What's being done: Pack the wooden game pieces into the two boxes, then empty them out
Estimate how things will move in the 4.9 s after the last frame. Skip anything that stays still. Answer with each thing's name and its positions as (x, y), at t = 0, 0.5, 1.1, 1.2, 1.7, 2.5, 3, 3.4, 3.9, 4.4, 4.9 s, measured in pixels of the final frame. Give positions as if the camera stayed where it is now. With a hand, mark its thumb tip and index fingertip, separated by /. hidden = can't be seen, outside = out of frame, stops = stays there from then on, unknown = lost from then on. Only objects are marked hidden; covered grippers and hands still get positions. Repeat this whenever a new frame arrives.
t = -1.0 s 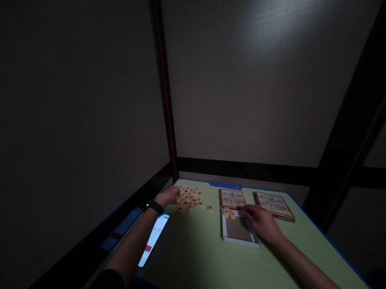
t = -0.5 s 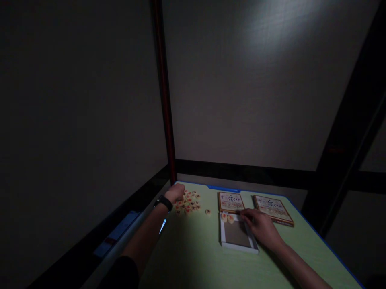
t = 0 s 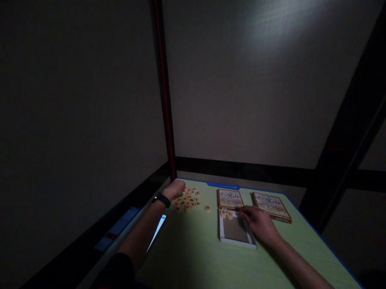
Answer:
left hand: (179, 195)/(183, 192) (175, 198)/(180, 199) (187, 192)/(188, 192) (188, 192)/(189, 191) (186, 195)/(189, 191) (198, 216)/(200, 216) (186, 218)/(184, 214) (187, 207)/(184, 208) (191, 211)/(193, 208) (186, 189)/(189, 191) (187, 190)/(190, 189)

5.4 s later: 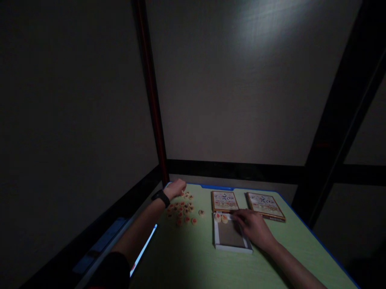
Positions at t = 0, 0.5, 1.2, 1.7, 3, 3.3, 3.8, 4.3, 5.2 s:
round wooden chess piece: hidden hidden (174, 195) (173, 196) (227, 214) (227, 217) hidden hidden (222, 219)
left hand: (180, 194)/(183, 192) (181, 197)/(185, 193) (170, 199)/(174, 196) (168, 200)/(172, 197) (229, 221)/(227, 208) (228, 224)/(227, 207) (208, 209)/(214, 208) (211, 216)/(217, 212) (220, 225)/(222, 216)
right hand: (235, 216)/(231, 218) (236, 216)/(231, 218) (231, 217)/(227, 219) (232, 217)/(228, 218) (227, 217)/(224, 212) (229, 220)/(224, 214) (222, 226)/(217, 221) (221, 227)/(214, 222) (231, 222)/(225, 220)

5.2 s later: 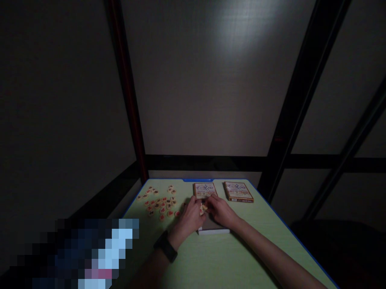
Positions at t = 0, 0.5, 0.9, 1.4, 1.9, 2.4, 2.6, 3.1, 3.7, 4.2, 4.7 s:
round wooden chess piece: (179, 219) (179, 219) (179, 219) (179, 219) (179, 219) (179, 219) (179, 219) (179, 219) (179, 219) (187, 228) (196, 222)
left hand: (202, 214)/(204, 205) (201, 214)/(203, 206) (201, 214)/(204, 205) (184, 196)/(186, 194) (176, 215)/(177, 214) (180, 216)/(182, 216) (180, 219)/(182, 220) (156, 218)/(157, 215) (162, 220)/(165, 222) (175, 214)/(179, 215) (180, 219)/(182, 219)
right hand: (211, 209)/(206, 208) (209, 208)/(207, 208) (210, 209)/(206, 207) (216, 201)/(214, 202) (218, 200)/(213, 201) (218, 202)/(212, 201) (217, 201)/(212, 202) (218, 200)/(213, 201) stops

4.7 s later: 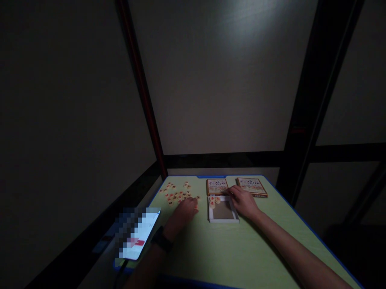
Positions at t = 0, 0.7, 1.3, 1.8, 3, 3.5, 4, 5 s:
round wooden chess piece: (203, 205) (216, 202) (222, 200) (218, 203) hidden hidden hidden hidden
round wooden chess piece: hidden hidden (212, 198) (209, 195) (219, 203) (218, 205) (218, 205) (215, 203)
left hand: (195, 210)/(197, 210) (215, 205)/(214, 200) (212, 202)/(210, 194) (209, 197)/(208, 192) (213, 200)/(206, 197) (212, 211)/(208, 207) (212, 211)/(208, 207) (210, 200)/(208, 200)
right hand: (232, 195)/(227, 194) (219, 206)/(214, 199) (222, 204)/(218, 201) (221, 209)/(218, 205) (222, 208)/(217, 203) (222, 209)/(217, 207) (220, 209)/(217, 205) (219, 202)/(216, 202)

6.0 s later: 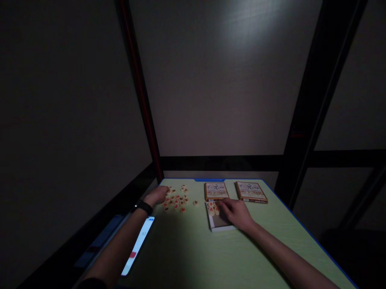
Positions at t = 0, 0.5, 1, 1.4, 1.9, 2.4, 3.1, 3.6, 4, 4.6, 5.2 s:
right hand: (220, 202)/(218, 207) (220, 204)/(218, 208) (220, 204)/(219, 210) (220, 205)/(219, 211) (220, 205)/(219, 210) (220, 205)/(219, 210) (219, 205)/(219, 211) (219, 205)/(218, 211) (220, 205)/(218, 208) (220, 211)/(216, 208) (226, 199)/(227, 202)

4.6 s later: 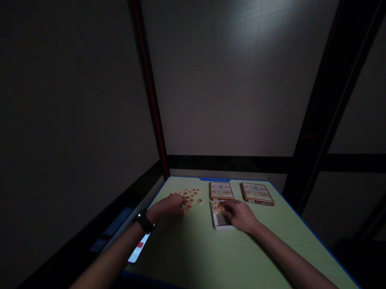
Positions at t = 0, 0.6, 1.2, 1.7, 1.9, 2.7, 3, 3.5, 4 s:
round wooden chess piece: (200, 201) (200, 201) (200, 201) (200, 201) (200, 201) (200, 201) (200, 201) (201, 203) (204, 208)
left hand: (181, 213)/(183, 209) (163, 202)/(168, 200) (166, 203)/(170, 201) (180, 207)/(182, 209) (181, 209)/(183, 212) (183, 212)/(187, 213) (182, 206)/(186, 207) (201, 207)/(201, 203) (206, 210)/(206, 210)
right hand: (225, 211)/(220, 207) (231, 199)/(232, 202) (230, 200)/(231, 202) (230, 200)/(231, 203) (230, 201)/(231, 203) (230, 201)/(230, 203) (229, 201)/(231, 205) (228, 201)/(228, 205) (227, 208)/(224, 206)

